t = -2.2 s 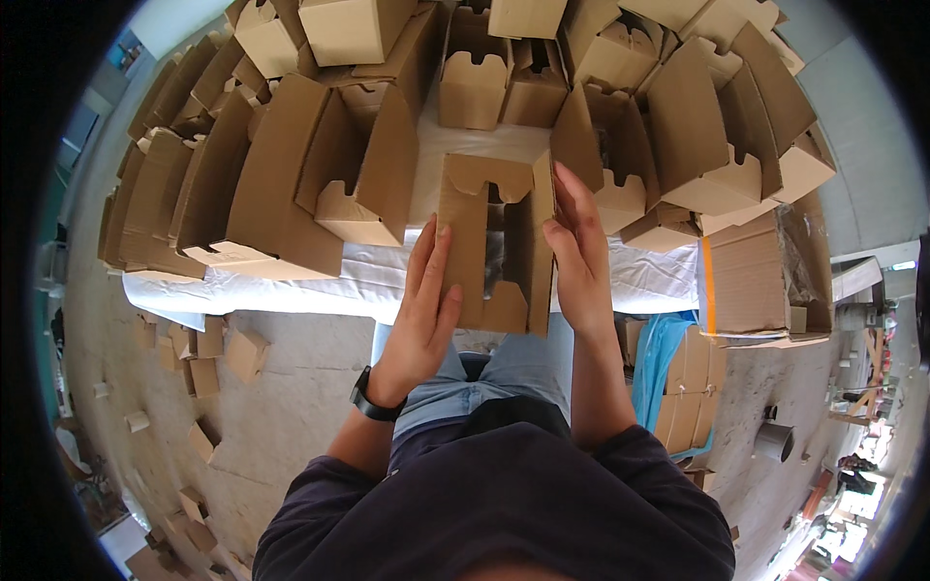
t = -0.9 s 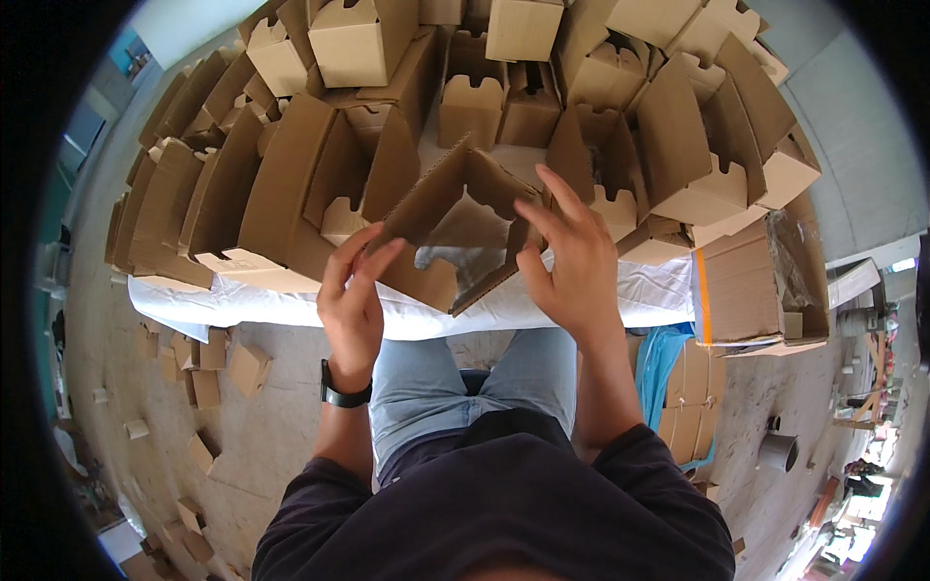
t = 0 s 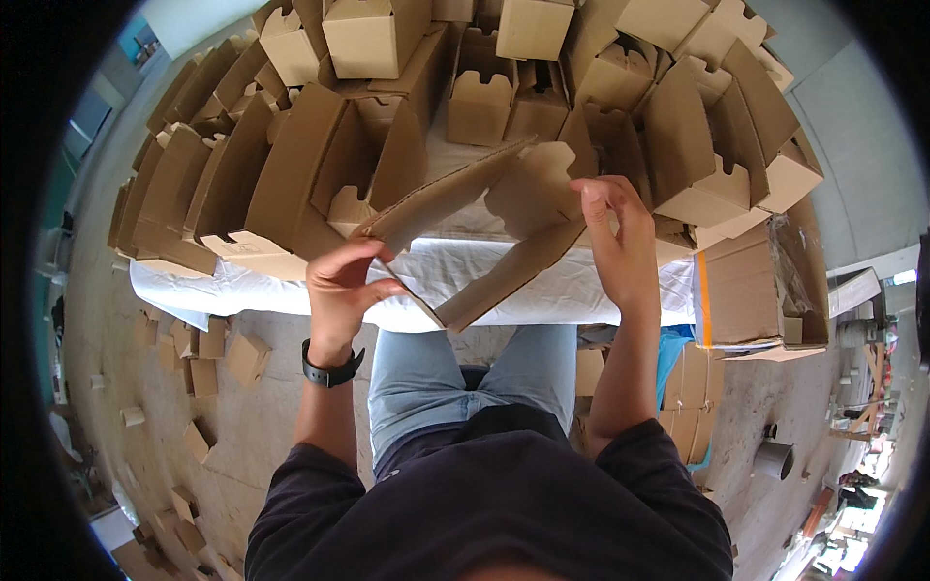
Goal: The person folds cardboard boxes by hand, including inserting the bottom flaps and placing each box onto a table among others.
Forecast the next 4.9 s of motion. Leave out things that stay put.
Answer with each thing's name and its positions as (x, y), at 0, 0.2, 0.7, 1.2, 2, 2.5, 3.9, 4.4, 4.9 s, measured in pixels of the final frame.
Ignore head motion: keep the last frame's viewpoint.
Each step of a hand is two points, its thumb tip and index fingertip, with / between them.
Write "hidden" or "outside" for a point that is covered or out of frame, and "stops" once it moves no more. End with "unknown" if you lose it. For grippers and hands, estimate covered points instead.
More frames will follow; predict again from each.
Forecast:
brown cardboard box with tabbed flaps: (472, 232) (468, 246) (489, 245) (451, 212) (470, 180) (474, 178) (482, 185) (492, 194) (471, 178)
left hand: (402, 299)/(381, 245) (359, 257)/(331, 219) (385, 237)/(345, 174) (366, 304)/(398, 228) (436, 252)/(409, 188) (441, 255)/(410, 191) (475, 269)/(444, 200) (470, 272)/(433, 217) (420, 238)/(384, 213)
right hand: (584, 189)/(576, 188) (575, 208)/(581, 167) (575, 225)/(585, 192) (576, 231)/(560, 212) (537, 273)/(515, 275) (483, 278)/(515, 210) (507, 279)/(523, 237) (503, 275)/(527, 228) (492, 281)/(509, 209)

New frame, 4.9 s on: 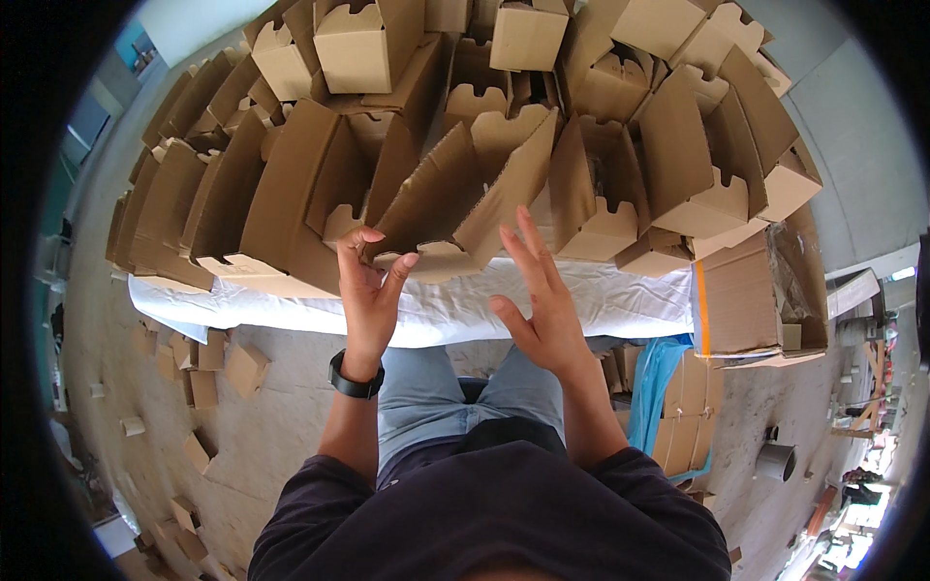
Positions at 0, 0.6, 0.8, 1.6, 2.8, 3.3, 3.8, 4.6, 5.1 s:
brown cardboard box with tabbed flaps: (465, 196) (494, 211) (480, 214) (469, 215) (523, 253) (521, 250) (423, 270) (491, 235) (494, 236)
left hand: (415, 258)/(378, 233) (453, 298)/(432, 258) (434, 277)/(391, 209) (425, 283)/(405, 213) (439, 309)/(448, 281) (430, 308)/(430, 259) (389, 313)/(373, 253) (406, 277)/(426, 209) (420, 303)/(453, 232)
right hand: (487, 302)/(503, 229) (526, 246)/(554, 195) (534, 259)/(554, 204) (543, 289)/(548, 240) (560, 332)/(617, 222) (537, 294)/(600, 238) (425, 390)/(407, 364) (505, 291)/(523, 283) (551, 244)/(553, 208)

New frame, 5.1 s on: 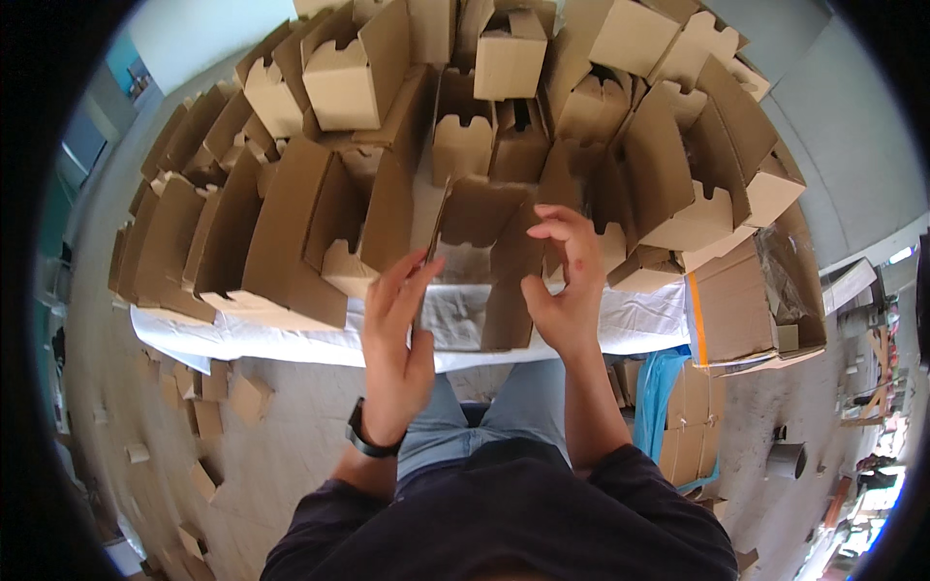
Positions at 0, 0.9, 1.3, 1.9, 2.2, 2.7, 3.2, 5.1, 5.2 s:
left hand: (413, 334)/(440, 265) (417, 322)/(428, 242) (421, 316)/(426, 241) (421, 317)/(424, 240) (432, 319)/(428, 237) (430, 324)/(428, 239) (433, 315)/(426, 237) (462, 313)/(416, 267) (463, 313)/(417, 267)
right hand: (537, 269)/(536, 234) (523, 232)/(517, 169) (515, 225)/(515, 181) (476, 231)/(483, 195) (521, 232)/(517, 194) (481, 248)/(506, 201) (486, 250)/(480, 216) (480, 295)/(495, 228) (480, 295)/(495, 228)

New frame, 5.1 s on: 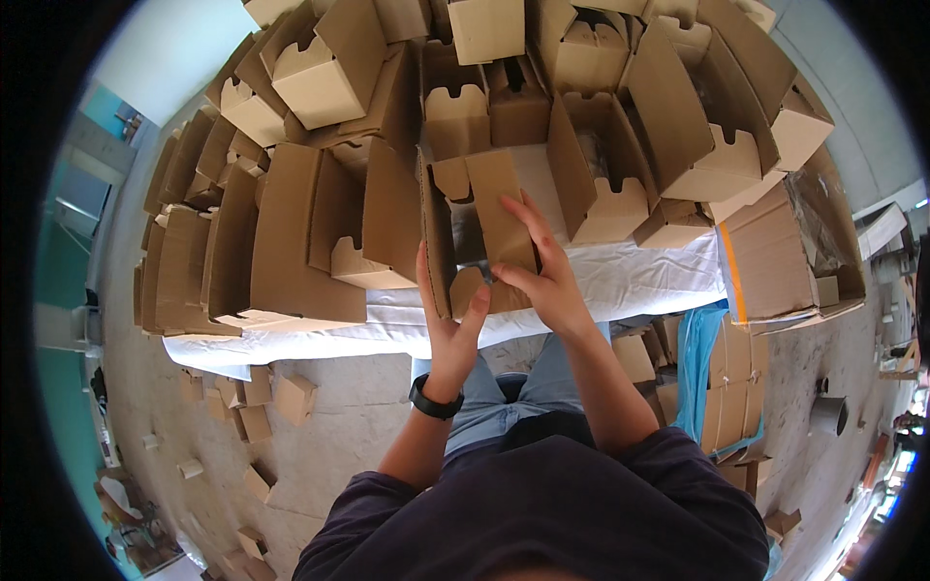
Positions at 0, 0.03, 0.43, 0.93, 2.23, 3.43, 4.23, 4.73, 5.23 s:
brown cardboard box with tabbed flaps: (478, 235) (478, 235) (481, 233) (489, 230) (469, 207) (483, 202) (483, 204) stops
left hand: (483, 292)/(431, 250) (483, 292)/(432, 249) (480, 291)/(440, 252) (481, 284)/(446, 245) (440, 224)/(387, 189) (451, 244)/(413, 200) (456, 250)/(416, 204) (462, 267)/(431, 218) (468, 265)/(435, 218)
right hand: (498, 272)/(504, 200) (498, 272)/(505, 200) (497, 263)/(502, 202) (475, 214)/(490, 157) (510, 168)/(533, 126) (507, 253)/(532, 200) (516, 251)/(531, 194) unknown

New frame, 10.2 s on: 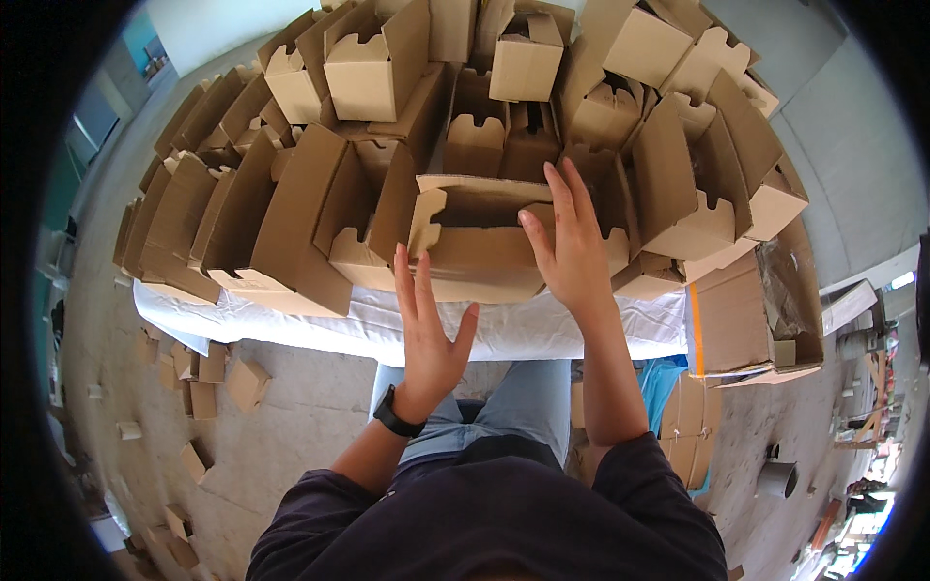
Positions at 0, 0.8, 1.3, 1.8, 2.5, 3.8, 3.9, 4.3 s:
brown cardboard box with tabbed flaps: (484, 240) (484, 244) (493, 240) (480, 225) (463, 289) (495, 213) (497, 217) (499, 203)
left hand: (469, 305)/(432, 252) (443, 277)/(406, 233) (450, 310)/(396, 255) (474, 328)/(429, 260) (391, 222)/(429, 204) (471, 285)/(449, 234) (458, 276)/(456, 233) (469, 273)/(485, 237)
right hand: (527, 217)/(548, 172) (546, 243)/(567, 206) (510, 285)/(526, 267) (547, 252)/(530, 239) (533, 343)/(557, 288) (524, 264)/(543, 233) (525, 259)/(551, 226) (525, 229)/(554, 193)

